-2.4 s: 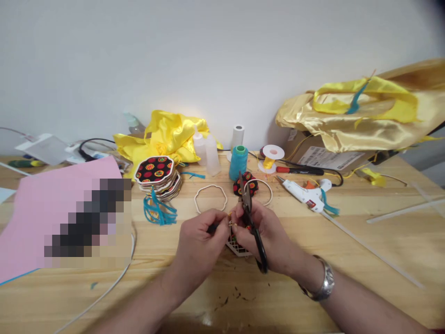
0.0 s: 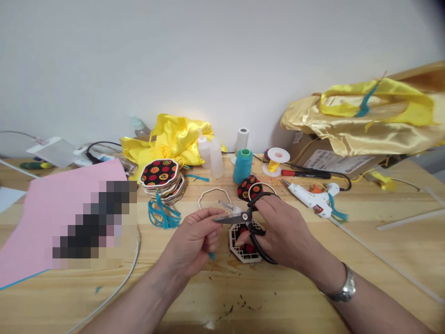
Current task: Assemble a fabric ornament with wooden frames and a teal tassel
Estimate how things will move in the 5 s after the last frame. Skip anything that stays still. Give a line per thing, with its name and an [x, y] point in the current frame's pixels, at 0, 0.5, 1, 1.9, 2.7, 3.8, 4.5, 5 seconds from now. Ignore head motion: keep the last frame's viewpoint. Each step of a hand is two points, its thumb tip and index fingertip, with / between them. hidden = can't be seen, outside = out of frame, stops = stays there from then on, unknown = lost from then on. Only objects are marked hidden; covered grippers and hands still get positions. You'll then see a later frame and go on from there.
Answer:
left hand: [227, 221]/[223, 216] [224, 222]/[223, 215] [225, 220]/[224, 214] [225, 213]/[219, 220] [227, 218]/[228, 216] [225, 227]/[223, 221] stops
right hand: [243, 227]/[253, 217] [243, 228]/[254, 219] [243, 227]/[255, 220] [241, 228]/[258, 220] [244, 226]/[258, 217] [243, 237]/[256, 218] [245, 234]/[257, 220] [247, 234]/[259, 223]

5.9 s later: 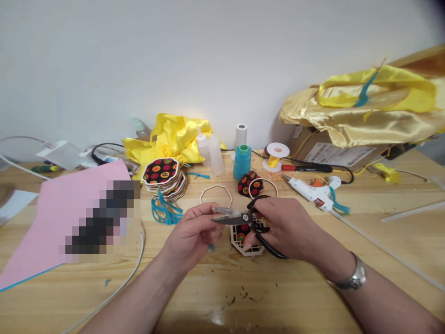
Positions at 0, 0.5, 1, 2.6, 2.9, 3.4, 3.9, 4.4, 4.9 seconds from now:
black scissors: [251, 220] [251, 222] [251, 220] [413, 221] [423, 229] stops
teal tassel with yellow loop: [218, 214] [217, 214] [217, 214] [227, 213] [226, 208] [225, 211] [225, 210] [231, 215] [228, 235]
octagonal wooden lattice frame: [247, 238] [247, 238] [247, 238] [247, 238] [247, 238] [247, 236] [246, 233] [296, 228] [297, 228]
left hand: [223, 222]/[224, 216] [221, 223]/[226, 217] [221, 221]/[225, 218] [235, 216]/[234, 211] [229, 211]/[231, 219] [226, 214]/[231, 223] [225, 212]/[231, 220] [231, 216]/[235, 220] [232, 241]/[234, 248]
right hand: [244, 233]/[261, 224] [244, 239]/[264, 229] [244, 237]/[264, 228] [406, 215]/[422, 222] [284, 250]/[278, 208] [254, 256]/[249, 208] [250, 255]/[248, 211] [294, 245]/[301, 210] [278, 247]/[272, 215]

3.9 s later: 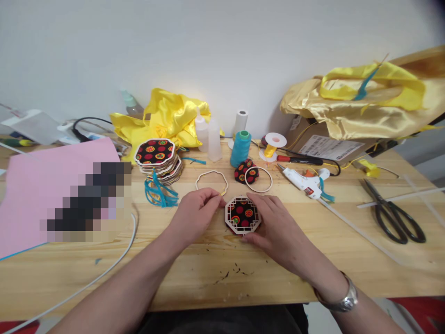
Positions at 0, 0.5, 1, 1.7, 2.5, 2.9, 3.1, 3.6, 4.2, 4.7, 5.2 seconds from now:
teal tassel with yellow loop: [222, 194] [228, 199] [225, 216] [220, 226] [231, 233] [231, 231] [231, 231] [230, 231] [233, 231] [215, 215] [218, 236]
octagonal wooden lattice frame: [242, 215] [287, 212] stops
left hand: [221, 196]/[227, 204] [228, 199]/[231, 204] [229, 220]/[231, 227] [222, 234]/[224, 235] [226, 238]/[234, 236] [229, 236]/[236, 235] [229, 235]/[236, 235] [229, 236]/[234, 234] [228, 237]/[235, 234] [217, 219]/[218, 220] [220, 237]/[221, 247]
right hand: [244, 236]/[244, 196] [284, 228]/[292, 196] [271, 228]/[266, 200] [257, 235]/[249, 229] [251, 239]/[247, 243] [251, 240]/[245, 241] [253, 236]/[246, 238] [262, 230]/[255, 233] [248, 239]/[242, 237] [258, 226]/[256, 211] [265, 214]/[254, 195]

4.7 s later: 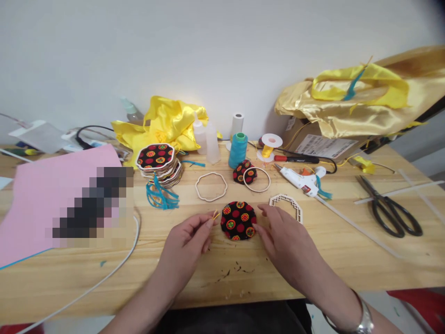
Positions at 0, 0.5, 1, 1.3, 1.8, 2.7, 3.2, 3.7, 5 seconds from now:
teal tassel with yellow loop: [215, 215] [218, 235] [222, 239] [225, 234] [224, 234] [229, 241] stops
teal tassel: [323, 191] [323, 191] [323, 191] [323, 191] [323, 191] [323, 191] [320, 186] [363, 181] [245, 195]
left hand: [216, 219]/[218, 220] [219, 236]/[221, 246] [222, 244]/[227, 248] [220, 238]/[230, 237] [220, 240]/[229, 241] [223, 242]/[233, 250] stops
right hand: [257, 225]/[255, 210] [263, 213]/[252, 195] [247, 221]/[241, 220] [242, 249]/[241, 248] [246, 244]/[244, 249] [258, 222]/[257, 228] [325, 175]/[320, 178] [362, 176]/[360, 184] [307, 176]/[292, 170]

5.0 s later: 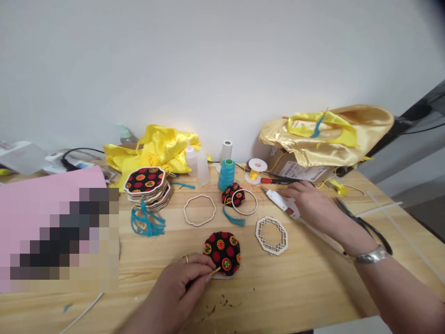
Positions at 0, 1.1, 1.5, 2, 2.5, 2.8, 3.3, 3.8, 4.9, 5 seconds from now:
black and red patterned fabric piece: [222, 253] [222, 253] [222, 253] [222, 253] [222, 253] [222, 253] [222, 253] [222, 253] [220, 244] [220, 244]
white hot glue gun: [285, 202] [331, 179] [278, 264] [268, 291] [263, 287] [265, 286] [264, 287] [268, 295] [228, 261] [228, 261]
right hand: [291, 200]/[277, 193] [331, 193]/[309, 183] [275, 288]/[271, 267] [258, 313]/[267, 290] [254, 307]/[267, 287] [254, 304]/[270, 286] [254, 306]/[270, 288] [261, 317]/[271, 296] [224, 272]/[229, 262] [224, 270]/[229, 262]

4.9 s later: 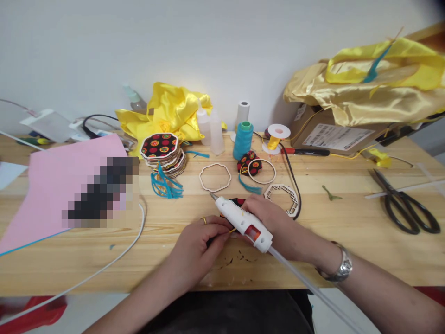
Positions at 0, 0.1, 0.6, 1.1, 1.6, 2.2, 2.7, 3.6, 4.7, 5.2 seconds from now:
left hand: [227, 233]/[239, 236] [227, 234]/[239, 237] [227, 234]/[238, 237] [228, 234]/[240, 235] [227, 244]/[230, 251] [231, 242]/[231, 255] [231, 241]/[233, 246] [229, 242]/[231, 237] stops
right hand: [239, 232]/[244, 224] [239, 230]/[244, 224] [235, 241]/[243, 223] [238, 229]/[245, 225] [237, 228]/[237, 222] [239, 228]/[235, 222] [239, 229]/[238, 222] [238, 230]/[242, 223] stops

